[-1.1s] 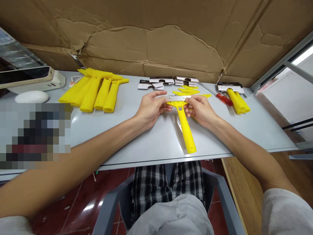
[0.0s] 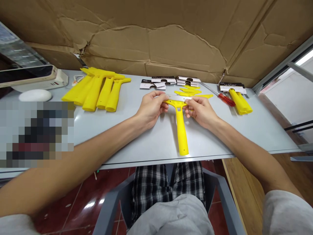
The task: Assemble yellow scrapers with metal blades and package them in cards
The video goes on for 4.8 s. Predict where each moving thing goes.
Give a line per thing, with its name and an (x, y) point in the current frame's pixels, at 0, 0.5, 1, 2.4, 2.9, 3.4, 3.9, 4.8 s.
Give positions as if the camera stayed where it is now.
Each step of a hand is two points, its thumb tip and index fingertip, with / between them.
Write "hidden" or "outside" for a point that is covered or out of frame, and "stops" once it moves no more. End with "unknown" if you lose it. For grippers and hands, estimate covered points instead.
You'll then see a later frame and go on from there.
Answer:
yellow scraper handle: (181, 127) (185, 126) (183, 126) (182, 126) (186, 126) (186, 127) (187, 127) (187, 124)
left hand: (168, 98)/(165, 94) (170, 99)/(167, 93) (169, 94)/(168, 95) (171, 96)/(169, 94) (173, 98)/(175, 102) (173, 100)/(174, 102) (172, 101)/(173, 102) (172, 98)/(171, 94)
right hand: (182, 100)/(185, 105) (183, 99)/(186, 103) (183, 96)/(185, 102) (183, 97)/(184, 100) (185, 94)/(186, 99) (185, 100)/(185, 102) (184, 98)/(188, 102) (189, 98)/(191, 102)

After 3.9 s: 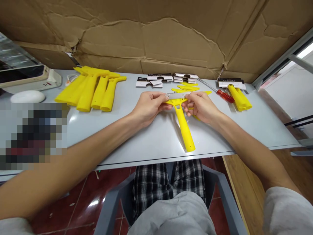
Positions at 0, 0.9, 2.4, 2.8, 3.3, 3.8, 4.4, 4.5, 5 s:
yellow scraper handle: (184, 125) (185, 122) (190, 113) (189, 114) (185, 121) (180, 123) (181, 125) (181, 126) (185, 120)
metal scraper blade: (178, 96) (177, 94) (185, 85) (183, 86) (178, 93) (176, 93) (175, 95) (175, 95) (178, 91)
yellow plastic clamp plate: (196, 117) (196, 117) (168, 107) (166, 101) (164, 109) stops
left hand: (169, 98)/(170, 100) (168, 95)/(167, 92) (161, 108)/(166, 107) (158, 104)/(168, 96) (168, 94)/(167, 100) (163, 95)/(165, 98) (168, 96)/(167, 99) (167, 96)/(167, 99) (164, 92)/(163, 94)
right hand: (181, 96)/(185, 99) (186, 95)/(188, 99) (194, 89)/(196, 91) (191, 90)/(194, 91) (185, 94)/(187, 97) (183, 96)/(186, 99) (181, 97)/(184, 100) (181, 97)/(184, 100) (187, 94)/(188, 97)

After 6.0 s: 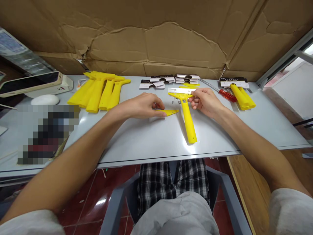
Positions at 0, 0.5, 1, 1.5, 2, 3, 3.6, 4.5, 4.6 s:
yellow scraper handle: (188, 117) (187, 118) (188, 117) (187, 120) (185, 122) stops
metal scraper blade: (181, 90) (181, 91) (182, 90) (180, 93) hidden hidden (183, 97) hidden hidden
yellow plastic clamp plate: (168, 112) (166, 111) (164, 106) (176, 86) (178, 95) (178, 95) (176, 96) stops
left hand: (165, 116)/(163, 112) (163, 115)/(161, 111) (160, 108)/(158, 106) (170, 90)/(162, 85) (169, 93)/(165, 92) (170, 95)/(161, 91) (172, 97)/(171, 94) (172, 99)/(171, 97) (172, 100)/(171, 97)
right hand: (190, 93)/(191, 95) (189, 93)/(191, 95) (189, 93)/(191, 94) (187, 95)/(190, 97) (185, 97)/(188, 99) (186, 97)/(189, 99) (184, 97)/(186, 99) stops

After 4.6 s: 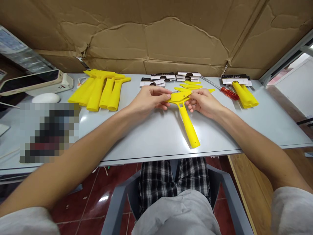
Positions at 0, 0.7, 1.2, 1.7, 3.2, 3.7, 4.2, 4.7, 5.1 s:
yellow scraper handle: (187, 122) (188, 122) (188, 120) (188, 121) (190, 114) (192, 110) (194, 107) (196, 108) (196, 108)
metal scraper blade: hidden hidden (183, 89) (182, 91) (185, 86) (188, 83) (191, 81) stops
yellow plastic clamp plate: (179, 96) (179, 97) (180, 94) (179, 96) (183, 90) (186, 87) (190, 85) stops
left hand: (173, 98)/(172, 95) (172, 99)/(167, 88) (171, 92)/(170, 95) (172, 94)/(169, 98) (170, 93)/(171, 96) (170, 100)/(172, 98) stops
right hand: (184, 96)/(186, 98) (184, 83)/(185, 95) (184, 91)/(188, 95) (183, 93)/(187, 97) (191, 91)/(192, 92) unknown

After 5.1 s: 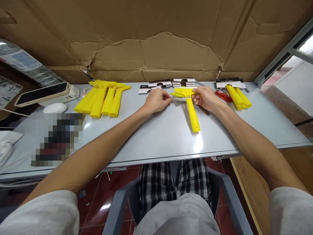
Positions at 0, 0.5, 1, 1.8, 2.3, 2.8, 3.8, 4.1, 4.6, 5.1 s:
yellow scraper handle: (192, 112) (193, 111) (187, 113) (182, 125) (182, 122) (182, 123) (182, 124) (178, 118) (174, 121) (161, 115)
metal scraper blade: (185, 87) (186, 87) (183, 86) (177, 96) (177, 94) (176, 94) (176, 96) (177, 91) (176, 94) (175, 94)
yellow plastic clamp plate: (185, 91) (185, 91) (181, 90) (175, 100) (175, 98) (175, 98) (175, 100) (176, 95) (173, 98) (173, 98)
small metal screw: (172, 99) hidden hidden hidden hidden hidden hidden (171, 93) (168, 96) (167, 95)
left hand: (171, 100)/(171, 102) (168, 92)/(168, 95) (174, 87)/(172, 91) (171, 101)/(167, 101) (168, 97)/(167, 95) (169, 99)/(169, 101) (169, 102)/(170, 102) (171, 100)/(165, 90) (179, 114)/(170, 92) (172, 110)/(174, 96)
right hand: (191, 91)/(194, 91) (191, 91)/(194, 91) (188, 89)/(191, 92) (177, 98)/(181, 102) (178, 95)/(183, 99) (177, 95)/(182, 100) (177, 98)/(183, 102) (180, 95)/(184, 98) (178, 97)/(181, 101) (173, 105)/(178, 106)

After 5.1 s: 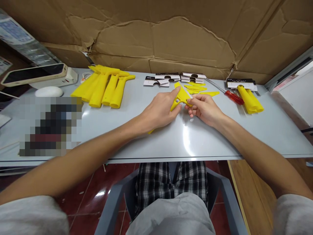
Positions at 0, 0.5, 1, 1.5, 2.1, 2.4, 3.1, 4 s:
yellow scraper handle: (168, 112) (165, 114) (164, 113) (161, 113) (161, 115) (164, 119) (165, 119) (160, 115)
metal scraper blade: (186, 90) (186, 93) (183, 85) (183, 85) (182, 86) (183, 87) (184, 88) (181, 85)
small metal screw: hidden hidden hidden (200, 107) (200, 95) (193, 97) hidden (186, 95)
left hand: (180, 107)/(183, 92) (179, 108)/(182, 99) (178, 104)/(174, 99) (174, 103)/(171, 98) (176, 103)/(175, 97) (179, 106)/(177, 100) (181, 109)/(178, 103) (173, 101)/(171, 97)
right hand: (183, 102)/(187, 104) (189, 84)/(190, 97) (200, 101)/(196, 101) (202, 109)/(203, 110) (194, 96)/(199, 97) (189, 97)/(195, 93) (188, 101)/(189, 99) (223, 95)/(229, 91)

